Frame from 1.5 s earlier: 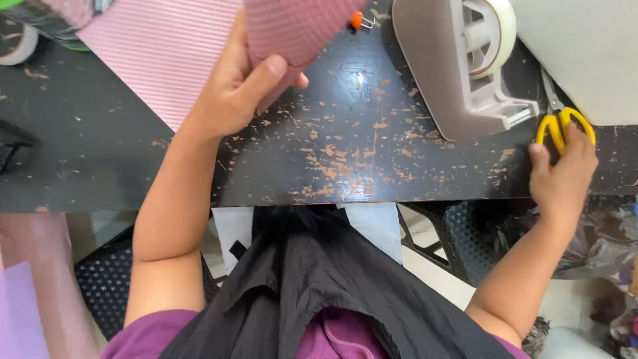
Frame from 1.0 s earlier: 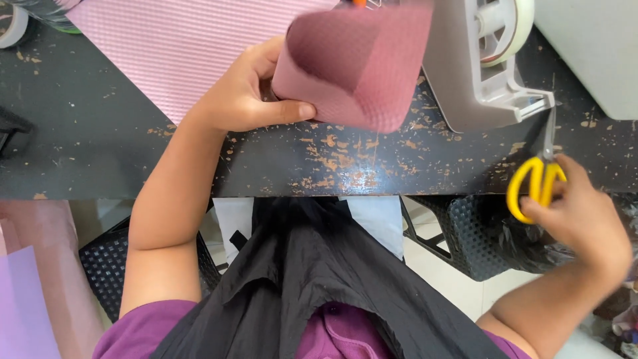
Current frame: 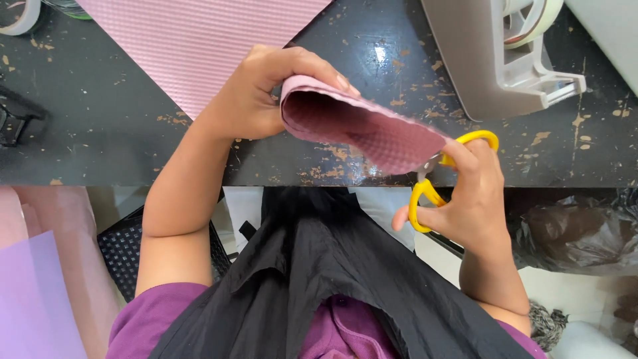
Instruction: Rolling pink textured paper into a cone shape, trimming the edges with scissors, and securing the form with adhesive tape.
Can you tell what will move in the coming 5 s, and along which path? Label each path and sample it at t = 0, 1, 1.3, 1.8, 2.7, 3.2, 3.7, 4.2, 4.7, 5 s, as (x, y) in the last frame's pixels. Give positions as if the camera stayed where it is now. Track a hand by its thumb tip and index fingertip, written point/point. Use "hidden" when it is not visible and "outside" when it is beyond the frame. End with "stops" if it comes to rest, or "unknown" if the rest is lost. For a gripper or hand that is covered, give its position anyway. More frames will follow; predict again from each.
pink textured paper cone: (354, 125) (357, 64) (356, 69) (346, 51) (359, 37) (395, 49) (386, 37) (391, 30) (403, 28) outside
yellow-handled scissors: (435, 168) (389, 155) (389, 154) (408, 156) (430, 132) (389, 120) stops
left hand: (330, 116)/(342, 88) (332, 86)/(329, 62) (337, 132)/(322, 21) (325, 80)/(325, 23) (338, 67)/(287, 62) (334, 83)/(344, 62) (315, 61)/(333, 43) (332, 71)/(337, 71) (341, 78)/(342, 80) (322, 63)/(311, 3)
right hand: (386, 219)/(439, 144) (395, 203)/(373, 137) (393, 199)/(372, 135) (416, 202)/(392, 142) (423, 154)/(444, 116) (371, 113)/(378, 107) (394, 66)/(412, 41) (369, 69)/(380, 40) (376, 80)/(384, 80) (350, 54)/(346, 34)

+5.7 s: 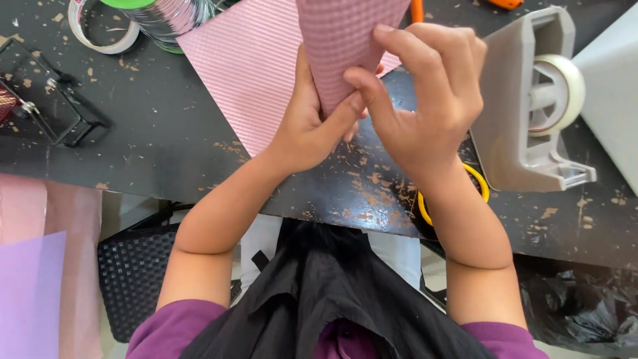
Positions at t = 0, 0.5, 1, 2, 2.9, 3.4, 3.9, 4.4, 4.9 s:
pink textured paper cone: (344, 35) (341, 46) (361, 49) (330, 56) (343, 50) (315, 44) (332, 42) (316, 39) (329, 42)
left hand: (361, 99)/(343, 55) (358, 94)/(331, 55) (366, 103)/(340, 57) (307, 52)/(321, 34) (325, 54)/(343, 47) (313, 64)/(310, 41) (333, 63)/(333, 45) (331, 66)/(317, 49) (323, 49)/(327, 30)
right hand: (351, 71)/(384, 33) (357, 64)/(373, 65) (379, 52)/(381, 56) (337, 80)/(369, 59) (366, 76)/(371, 81) (348, 57)/(360, 57) (371, 64)/(367, 75) (353, 52)/(355, 49) (352, 66)/(352, 66)

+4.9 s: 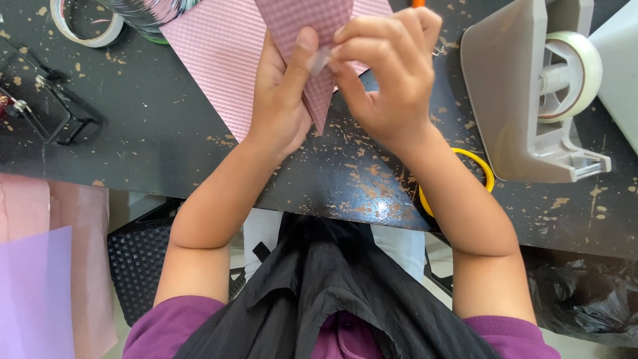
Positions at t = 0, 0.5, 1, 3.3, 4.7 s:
pink textured paper cone: (311, 30) (347, 49) (352, 37) (334, 76) (331, 88)
left hand: (306, 37)/(312, 15) (321, 63)/(343, 10) (349, 65)/(345, 10) (305, 68)/(297, 47) (313, 66)/(308, 83)
right hand: (335, 57)/(336, 56) (344, 73)/(362, 73) (355, 81)/(372, 98) (335, 67)/(373, 59) (349, 54)/(364, 60)

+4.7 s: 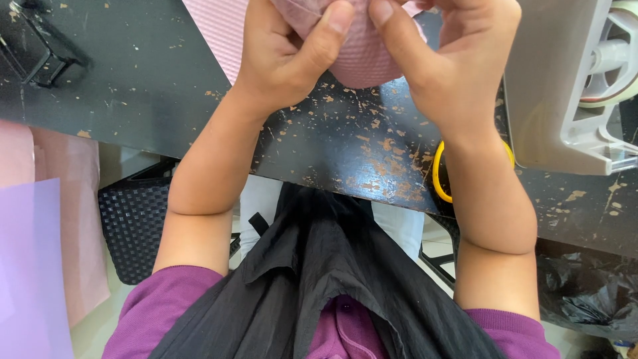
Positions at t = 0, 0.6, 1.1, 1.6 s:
pink textured paper cone: (357, 40) (366, 49) (361, 55) (354, 37)
left hand: (340, 8)/(330, 30) outside/(317, 28) outside/(333, 0) outside

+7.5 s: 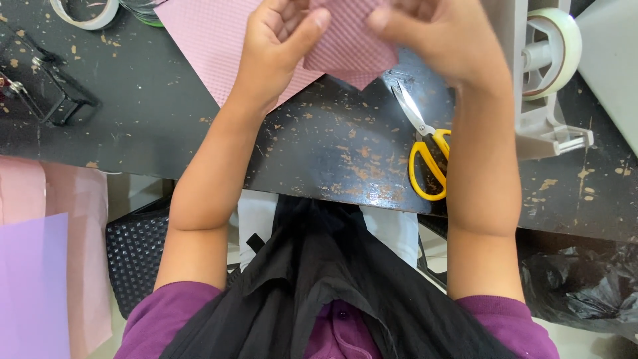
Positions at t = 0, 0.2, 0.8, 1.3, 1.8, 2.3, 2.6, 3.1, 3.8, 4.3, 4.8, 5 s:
pink textured paper cone: (349, 35) (341, 34) (346, 34) (350, 38) (343, 35) (366, 66) (383, 93) (395, 122) (394, 122) (392, 120) (403, 123) (405, 125)
yellow-handled scissors: (430, 137) (430, 137) (430, 137) (430, 137) (430, 137) (436, 162) (473, 192) (446, 194) (445, 192) (442, 190) stops
left hand: (325, 15)/outside (314, 2)/outside (320, 15)/(315, 10) (317, 31)/(332, 21) (316, 30)/(325, 14) (337, 74)/(358, 61) (348, 111)/(372, 102) (357, 135)/(382, 131) (361, 138)/(384, 130) (357, 137)/(381, 129) (369, 143)/(391, 134) (369, 145)/(393, 135)

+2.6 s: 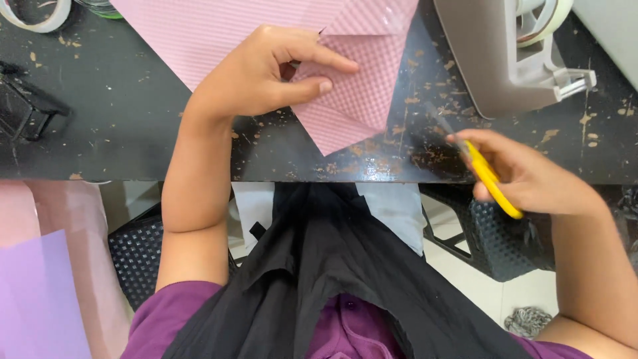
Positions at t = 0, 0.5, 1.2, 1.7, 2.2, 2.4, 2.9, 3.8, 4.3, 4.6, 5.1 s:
pink textured paper cone: (364, 60) (381, 90) (380, 90) (378, 88) (390, 91) (391, 92) (389, 92) (400, 103) stops
yellow-handled scissors: (471, 155) (443, 161) (442, 158) (439, 157) (437, 155) (436, 154) (437, 158) (426, 157) (415, 156) stops
left hand: (329, 85)/(353, 71) (343, 111)/(368, 103) (347, 113)/(370, 101) (343, 113)/(367, 100) (356, 117)/(378, 104) (357, 119)/(380, 105) (356, 119)/(379, 105) (363, 130)/(389, 118) (364, 134)/(393, 122) (366, 139)/(392, 123) (365, 142)/(394, 122)
right hand: (471, 200)/(448, 138) (449, 206)/(418, 141) (441, 190)/(414, 144) (449, 185)/(419, 147) (437, 186)/(410, 149) (435, 187)/(410, 150) (446, 181)/(419, 145) (426, 187)/(403, 155) (409, 184)/(408, 174) (409, 188)/(407, 179) (411, 182)/(412, 181)

